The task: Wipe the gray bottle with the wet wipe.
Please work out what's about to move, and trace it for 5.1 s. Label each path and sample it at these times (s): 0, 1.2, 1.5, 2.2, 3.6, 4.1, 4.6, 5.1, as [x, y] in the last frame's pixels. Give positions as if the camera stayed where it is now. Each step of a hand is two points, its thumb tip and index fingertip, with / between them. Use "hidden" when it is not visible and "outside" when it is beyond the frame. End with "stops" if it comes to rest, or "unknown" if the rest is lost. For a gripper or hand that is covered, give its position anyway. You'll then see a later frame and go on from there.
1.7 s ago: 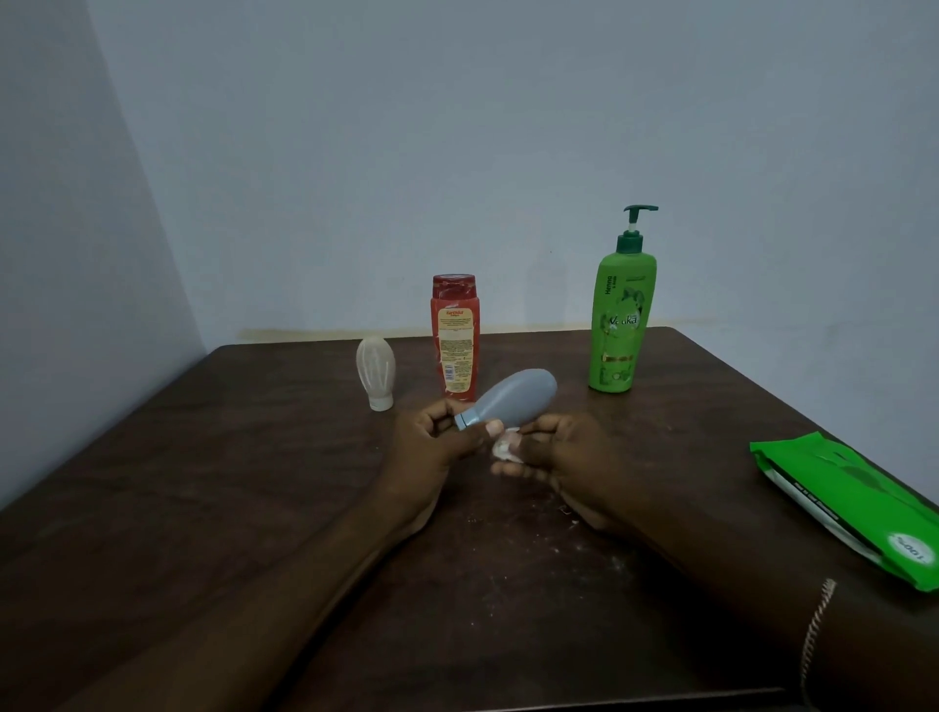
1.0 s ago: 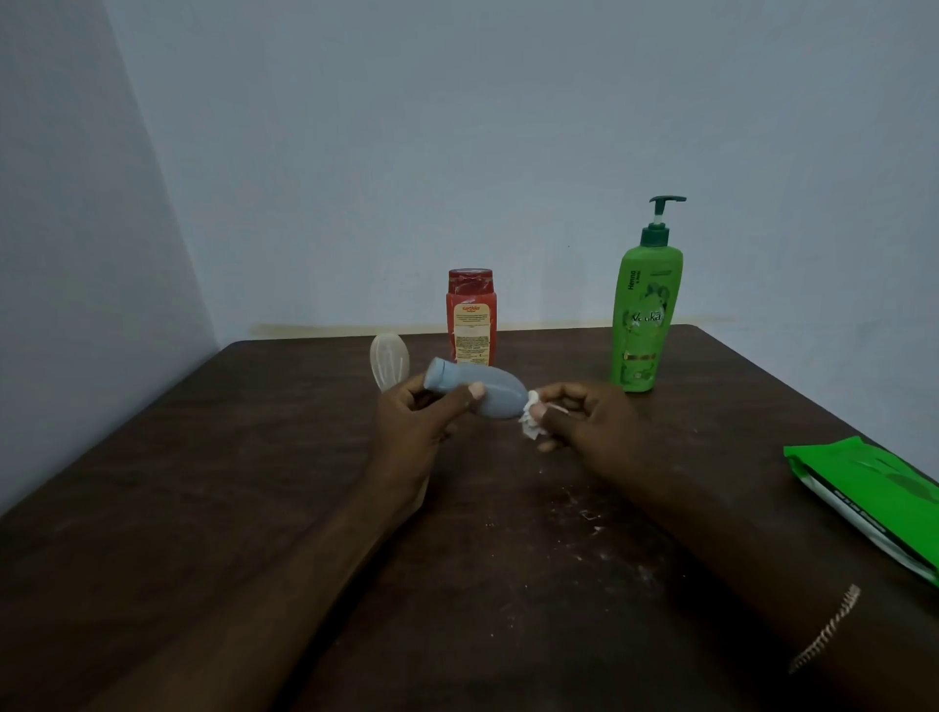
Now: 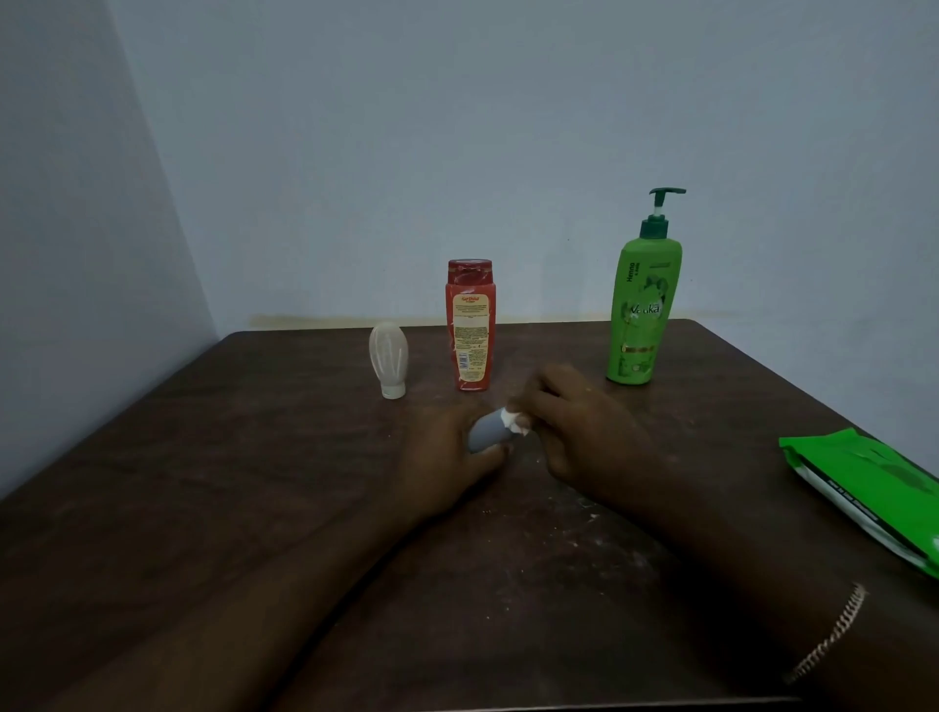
small gray bottle: [481, 435] [466, 415] [471, 425] [480, 434] [473, 424] [492, 403] [577, 337] [570, 346]
crumpled white wet wipe: [515, 421] [534, 420] [526, 425] [526, 422] [525, 410] [624, 376] [654, 371] [650, 369]
left hand: [506, 446]/[499, 412] [484, 437]/[479, 417] [488, 446]/[496, 419] [498, 455]/[506, 430] [492, 449]/[498, 421] [493, 420]/[487, 397] [571, 341]/[571, 305] [569, 343]/[568, 312]
right hand: [533, 432]/[519, 412] [544, 416]/[532, 411] [529, 423]/[522, 412] [535, 416]/[531, 413] [536, 407]/[529, 401] [626, 376]/[629, 375] [662, 370]/[667, 355] [656, 367]/[659, 354]

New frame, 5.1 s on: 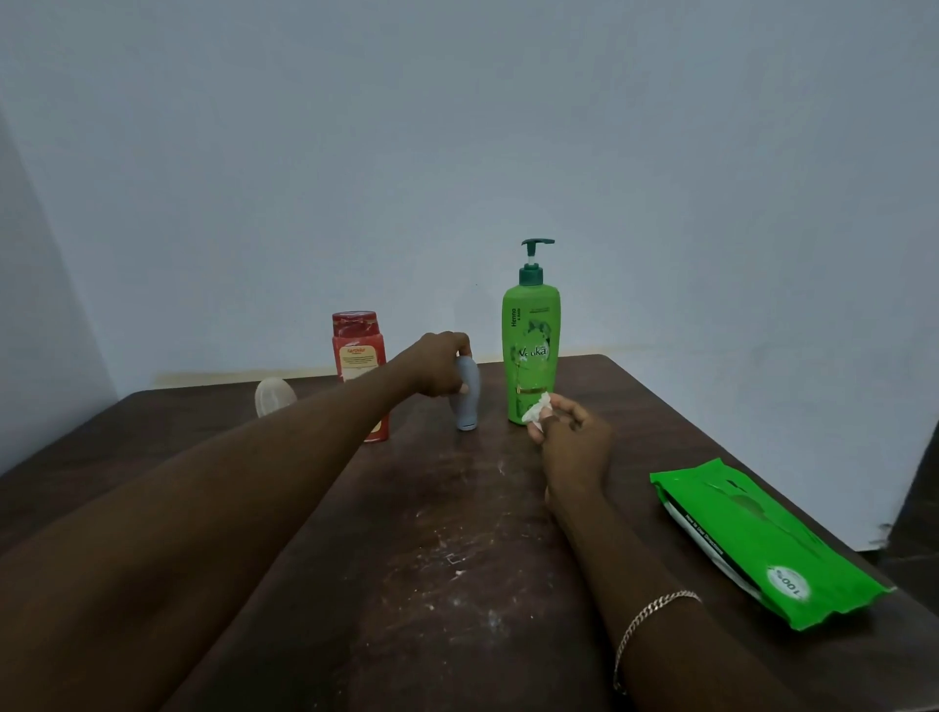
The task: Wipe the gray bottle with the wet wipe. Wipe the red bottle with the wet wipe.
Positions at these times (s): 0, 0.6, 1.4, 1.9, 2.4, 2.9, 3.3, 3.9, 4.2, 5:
red bottle with yellow label: [359, 364] [359, 364] [367, 398] [394, 461] [398, 476] [398, 479] [387, 481] [374, 479] [369, 481] [405, 480]
crumpled white wet wipe: [538, 411] [533, 412] [503, 419] [491, 438] [481, 438] [446, 471] [410, 486] [375, 500] [371, 500] [491, 452]
left hand: [465, 389]/[465, 357] [446, 333]/[446, 302] [315, 339]/[312, 353] [318, 451]/[326, 448] [351, 511]/[338, 468] [357, 516]/[345, 483] [358, 515]/[345, 470] [365, 519]/[347, 495] [365, 524]/[341, 495] [366, 529]/[341, 487]
right hand: [543, 409]/[547, 396] [538, 410]/[541, 395] [514, 419]/[509, 403] [499, 429]/[484, 422] [475, 441]/[474, 421] [440, 468]/[435, 453] [402, 487]/[398, 472] [371, 496]/[366, 484] [365, 493]/[364, 483] [486, 449]/[480, 443]

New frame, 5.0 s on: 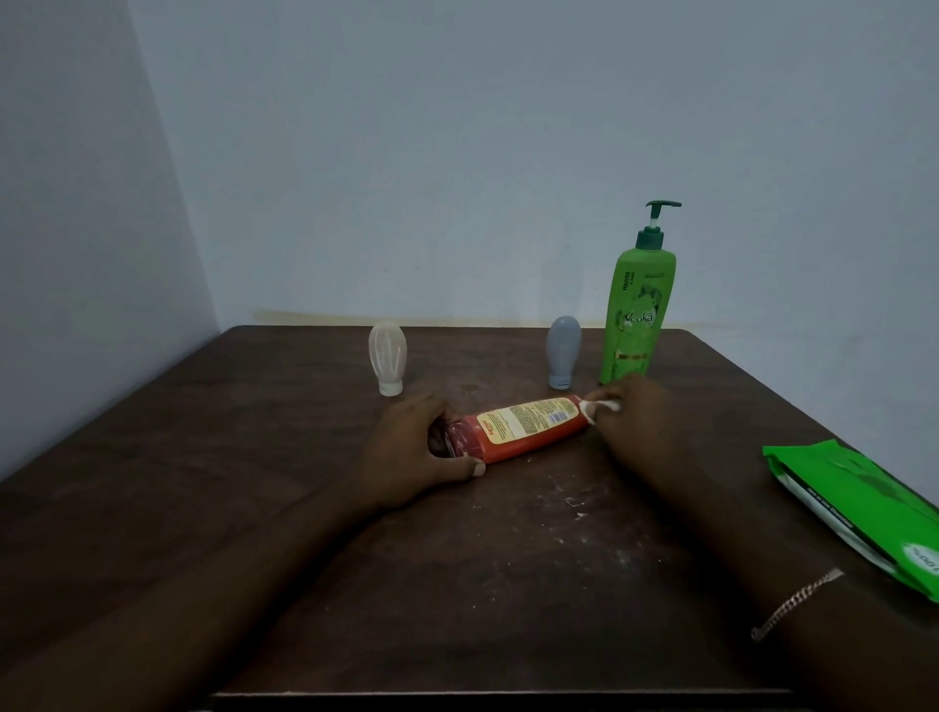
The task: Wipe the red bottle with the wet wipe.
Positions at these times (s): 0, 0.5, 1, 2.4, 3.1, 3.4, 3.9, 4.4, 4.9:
red bottle with yellow label: [515, 426] [515, 427] [516, 427] [491, 439] [523, 431] [536, 429] [524, 421] [516, 427] [502, 428]
crumpled white wet wipe: [596, 408] [584, 403] [574, 399] [498, 413] [536, 400] [607, 393] [592, 397] [586, 405] [527, 432]
left hand: [486, 464]/[459, 425] [489, 465]/[465, 419] [490, 465]/[470, 416] [496, 466]/[489, 407] [497, 466]/[490, 402] [494, 468]/[489, 405] [470, 451]/[484, 392] [497, 442]/[474, 401] [487, 460]/[467, 398]
right hand: [592, 405]/[584, 399] [581, 396]/[578, 389] [572, 394]/[567, 389] [495, 424]/[496, 404] [537, 408]/[535, 389] [609, 391]/[608, 382] [590, 389]/[586, 381] [584, 401]/[576, 391] [528, 429]/[520, 413]

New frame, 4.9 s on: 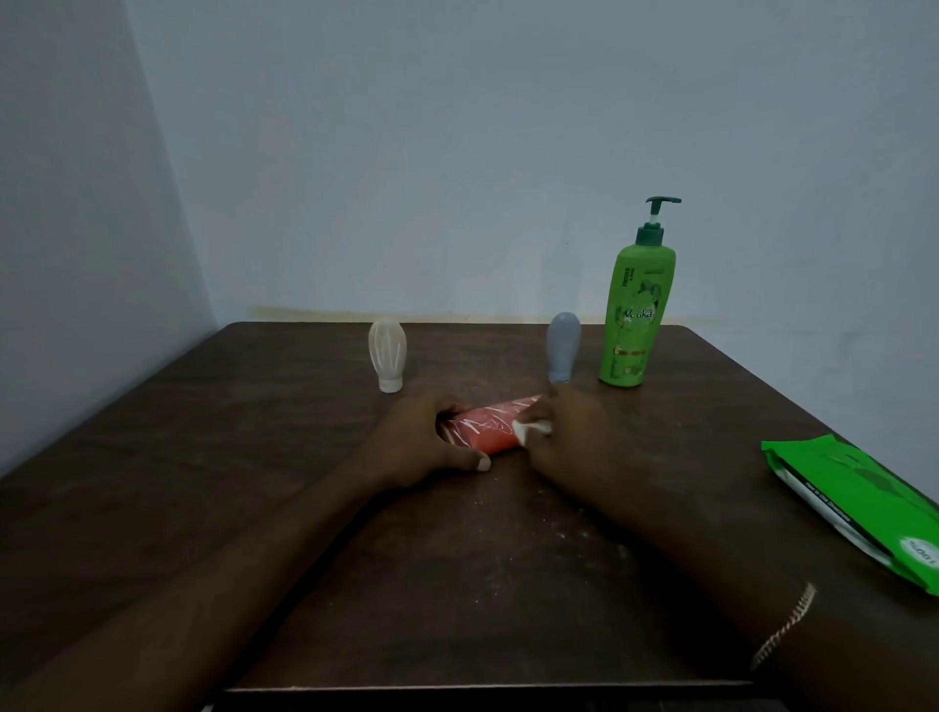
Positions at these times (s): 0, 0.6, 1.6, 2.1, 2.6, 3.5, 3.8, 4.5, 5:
red bottle with yellow label: [503, 424] [490, 420] [487, 437] [481, 411] [515, 418] [493, 431] [490, 436] [484, 427] [479, 429]
crumpled white wet wipe: [528, 429] [513, 428] [489, 422] [484, 428] [575, 397] [500, 415] [491, 417] stops
left hand: [488, 457]/[467, 394] [487, 455]/[467, 395] [491, 455]/[481, 388] [489, 455]/[475, 392] [493, 458]/[482, 384] [492, 458]/[486, 388] [493, 458]/[482, 363] [494, 450]/[480, 405] [487, 451]/[475, 406]
right hand: [529, 426]/[521, 409] [513, 426]/[502, 412] [498, 435]/[488, 404] [495, 433]/[479, 407] [580, 389]/[575, 378] [507, 407]/[498, 394] [500, 411]/[488, 395] [492, 437]/[486, 395] [490, 430]/[480, 394]

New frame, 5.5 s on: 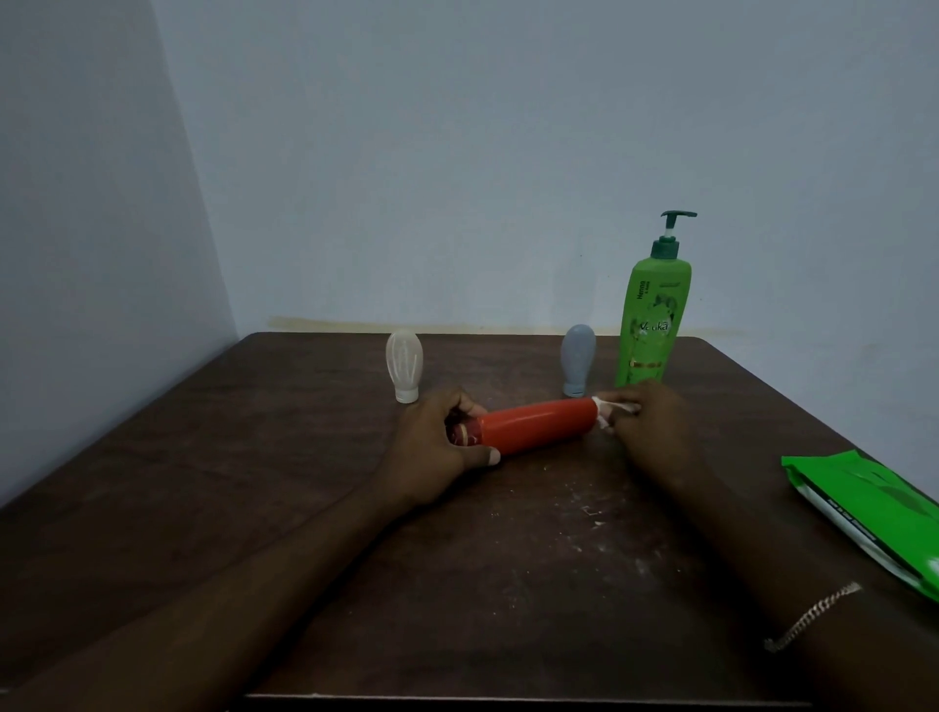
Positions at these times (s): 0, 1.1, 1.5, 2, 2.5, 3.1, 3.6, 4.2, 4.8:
red bottle with yellow label: [528, 424] [521, 424] [507, 412] [463, 397] [482, 399] [496, 445] [460, 438] [507, 435] [487, 426]
crumpled white wet wipe: [606, 411] [560, 411] [601, 402] [515, 439] [570, 399] [526, 414] [524, 411] [535, 412] [524, 426]
left hand: [501, 454]/[484, 417] [496, 448]/[480, 399] [485, 415]/[453, 374] [469, 367]/[446, 347] [509, 428]/[463, 362] [512, 479]/[492, 410] [503, 444]/[474, 422] [510, 458]/[507, 392] [480, 458]/[481, 393]
right hand: [606, 406]/[601, 391] [567, 414]/[552, 394] [597, 392]/[590, 386] [506, 439]/[505, 428] [568, 399]/[566, 391] [539, 410]/[525, 400] [538, 423]/[524, 410] [543, 410]/[535, 404] [536, 436]/[528, 426]

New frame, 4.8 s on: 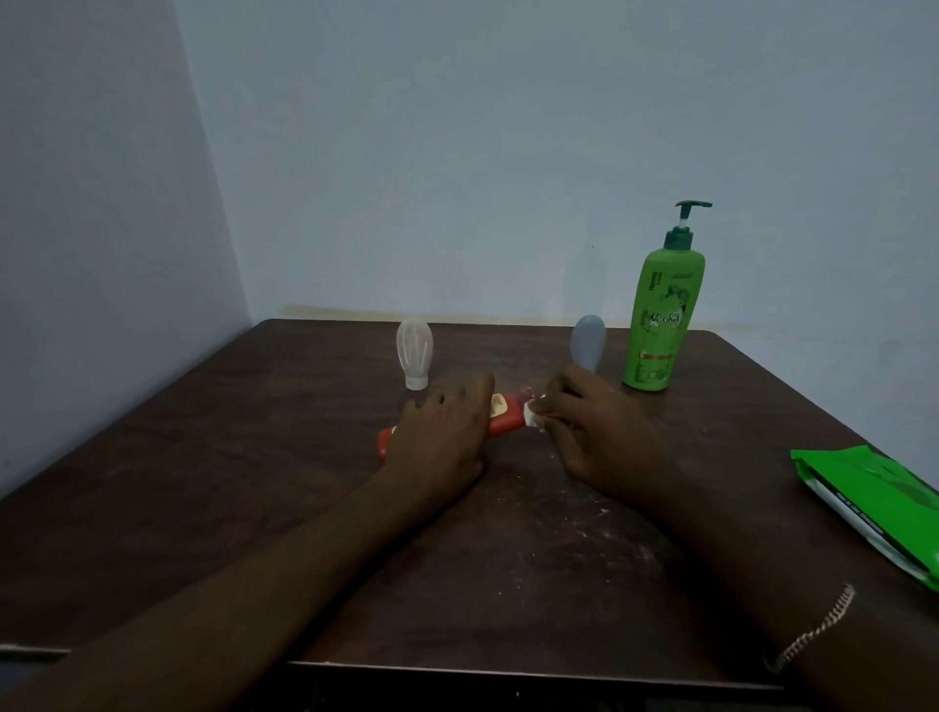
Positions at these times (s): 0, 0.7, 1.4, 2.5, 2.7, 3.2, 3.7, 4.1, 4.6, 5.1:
red bottle with yellow label: [496, 414] [498, 417] [492, 405] [479, 405] [471, 400] [488, 419] [483, 412] [488, 418] stops
crumpled white wet wipe: [533, 414] [522, 411] [564, 415] [545, 401] [539, 415] [555, 400] [553, 408] [553, 402] [559, 405] [561, 404]
left hand: [488, 445]/[490, 381] [493, 443]/[492, 378] [494, 441]/[494, 370] [486, 435]/[483, 371] [479, 431]/[476, 367] [492, 448]/[498, 382] [490, 441]/[493, 377] [495, 448]/[502, 381] stops
right hand: [545, 424]/[537, 413] [529, 422]/[525, 406] [551, 405]/[535, 394] [547, 382]/[541, 364] [538, 398]/[532, 380] [545, 385]/[547, 379] [542, 399]/[544, 391] [545, 391]/[548, 383] [547, 394]/[552, 388] [553, 391]/[556, 390]

